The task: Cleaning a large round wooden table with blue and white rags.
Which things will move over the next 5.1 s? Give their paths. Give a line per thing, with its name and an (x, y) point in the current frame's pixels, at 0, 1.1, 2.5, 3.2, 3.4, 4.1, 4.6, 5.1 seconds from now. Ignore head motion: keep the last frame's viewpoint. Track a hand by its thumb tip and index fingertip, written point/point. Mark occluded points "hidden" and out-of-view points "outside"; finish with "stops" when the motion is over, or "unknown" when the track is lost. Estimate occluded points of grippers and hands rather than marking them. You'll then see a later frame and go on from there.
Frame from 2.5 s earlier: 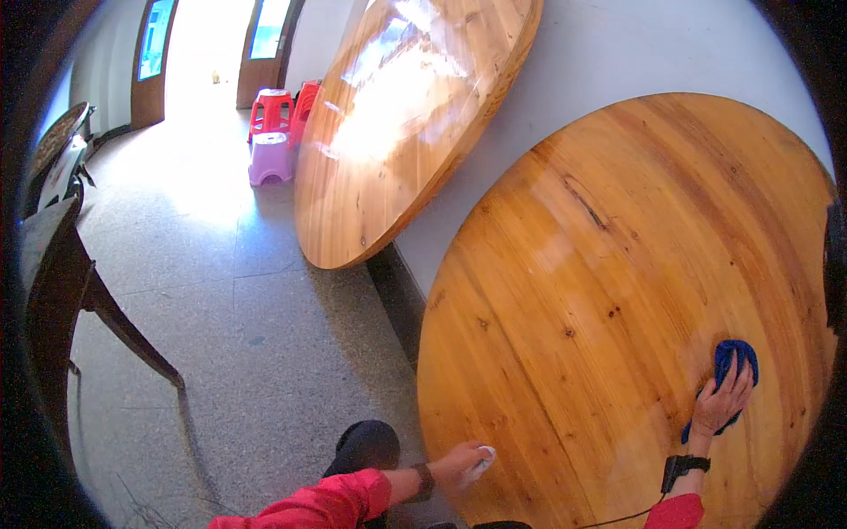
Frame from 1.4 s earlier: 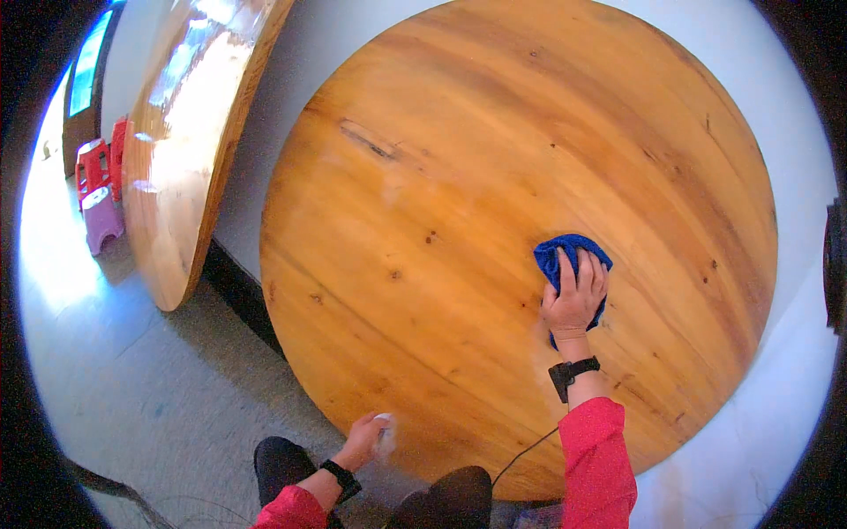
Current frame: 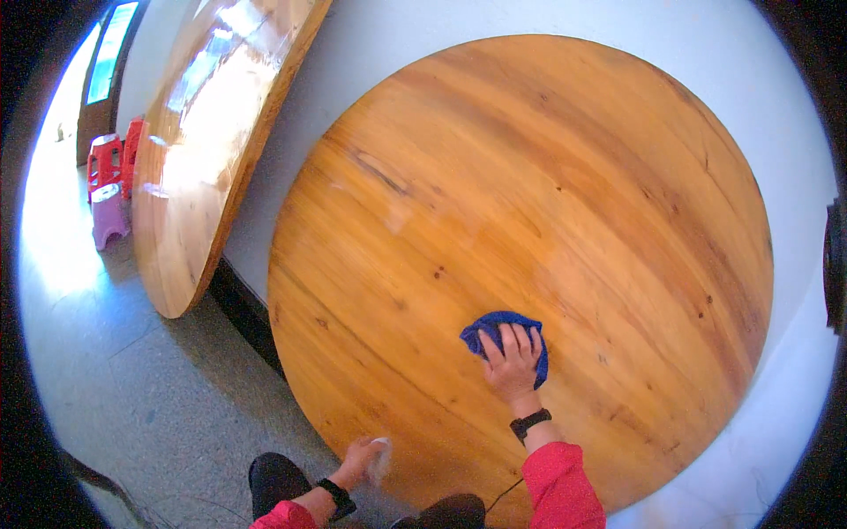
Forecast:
blue rag: (506, 336) (502, 243) (641, 370) (503, 351) (481, 370) (625, 391) (607, 458) (563, 424)
left hand: (382, 445)/(384, 446) (370, 444)/(377, 443) (374, 449)/(380, 452) (375, 446)/(378, 447) (370, 445)/(375, 441) (363, 443)/(365, 442) (371, 450)/(375, 451) (373, 445)/(376, 447)
right hand: (489, 353)/(482, 333) (497, 268)/(480, 248) (626, 379)/(651, 358) (480, 360)/(468, 345) (456, 384)/(440, 372) (608, 406)/(622, 382) (607, 453)/(630, 451) (549, 436)/(573, 415)

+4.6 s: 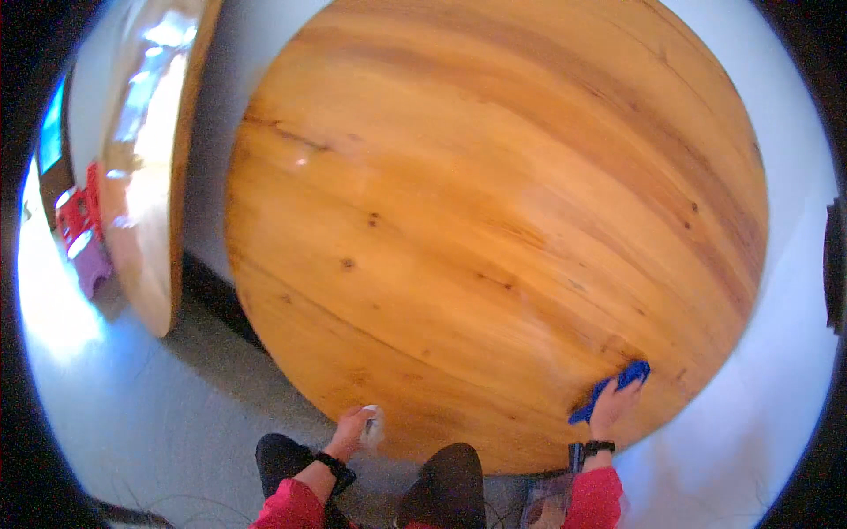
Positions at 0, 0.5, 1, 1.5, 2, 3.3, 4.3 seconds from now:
blue rag: (615, 385) (559, 354) (597, 256) (626, 256) stops
white rag with pink trim: (372, 426) (371, 422) (344, 378) (252, 253) (402, 90) (327, 103) (559, 194)
left hand: (371, 413)/(376, 413) (370, 407)/(375, 409) (333, 359)/(343, 365) (247, 225)/(256, 221) (415, 69)/(405, 57) (334, 108)/(323, 85) (558, 235)/(579, 208)
right hand: (615, 380)/(639, 376) (547, 369)/(568, 343) (591, 272)/(596, 237) (623, 264)/(635, 236) (617, 265)/(629, 237) (622, 268)/(639, 244) (620, 266)/(635, 243)

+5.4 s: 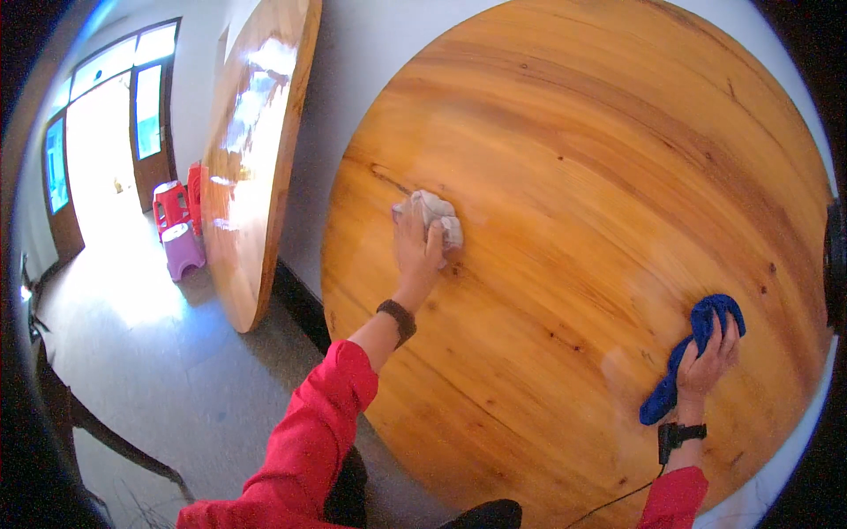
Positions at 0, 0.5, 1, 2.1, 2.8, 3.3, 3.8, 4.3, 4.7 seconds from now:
blue rag: (705, 328) (703, 324) (704, 323) (705, 325) (707, 326) (710, 327) (733, 347) (700, 327) (694, 325)
white rag with pink trim: (431, 220) (596, 292) (560, 306) (453, 294) (535, 362) (402, 304) (394, 299) (422, 189) (619, 186)
left hand: (438, 226)/(421, 201) (591, 329)/(603, 288) (542, 337)/(566, 309) (456, 313)/(450, 282) (523, 390)/(542, 365) (401, 317)/(403, 289) (359, 282)/(364, 278) (420, 182)/(417, 165) (610, 188)/(613, 153)

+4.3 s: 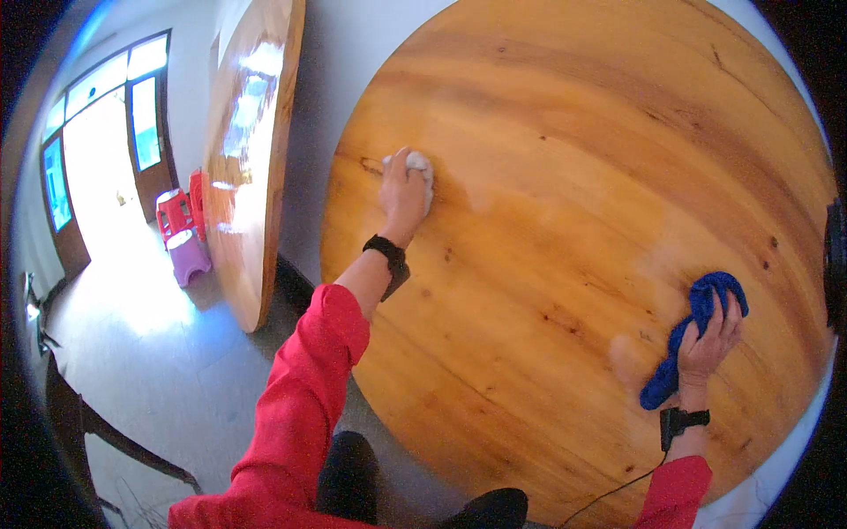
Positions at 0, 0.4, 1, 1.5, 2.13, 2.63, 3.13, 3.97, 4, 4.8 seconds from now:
blue rag: (705, 307) (699, 305) (691, 304) (692, 230) (761, 396) (735, 425) (726, 290) (707, 255) (708, 254) (715, 255)
white rag with pink trim: (414, 177) (610, 161) (637, 244) (628, 245) (625, 245) (629, 245) (625, 246) (631, 246) (629, 243) (487, 166)
left hand: (411, 171)/(408, 154) (601, 163)/(602, 127) (636, 268)/(659, 238) (625, 264)/(649, 235) (621, 262)/(645, 232) (626, 264)/(649, 236) (623, 267)/(647, 236) (627, 268)/(653, 236) (624, 267)/(650, 235) (492, 171)/(484, 135)
right hand: (694, 317)/(718, 290) (690, 317)/(708, 288) (681, 320)/(697, 289) (684, 237)/(688, 200) (775, 385)/(788, 390) (737, 422)/(752, 426) (710, 295)/(726, 262) (687, 265)/(694, 228) (689, 266)/(696, 230) (703, 269)/(709, 232)

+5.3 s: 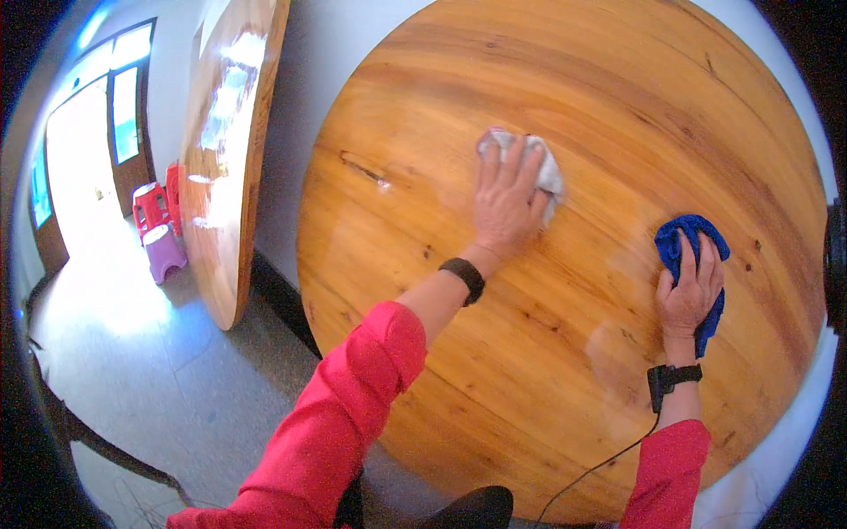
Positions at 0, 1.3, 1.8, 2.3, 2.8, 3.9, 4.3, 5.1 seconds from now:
white rag with pink trim: (528, 171) (569, 196) stops
left hand: (535, 188)/(533, 147) (579, 227)/(586, 188) (581, 229)/(589, 186) stops

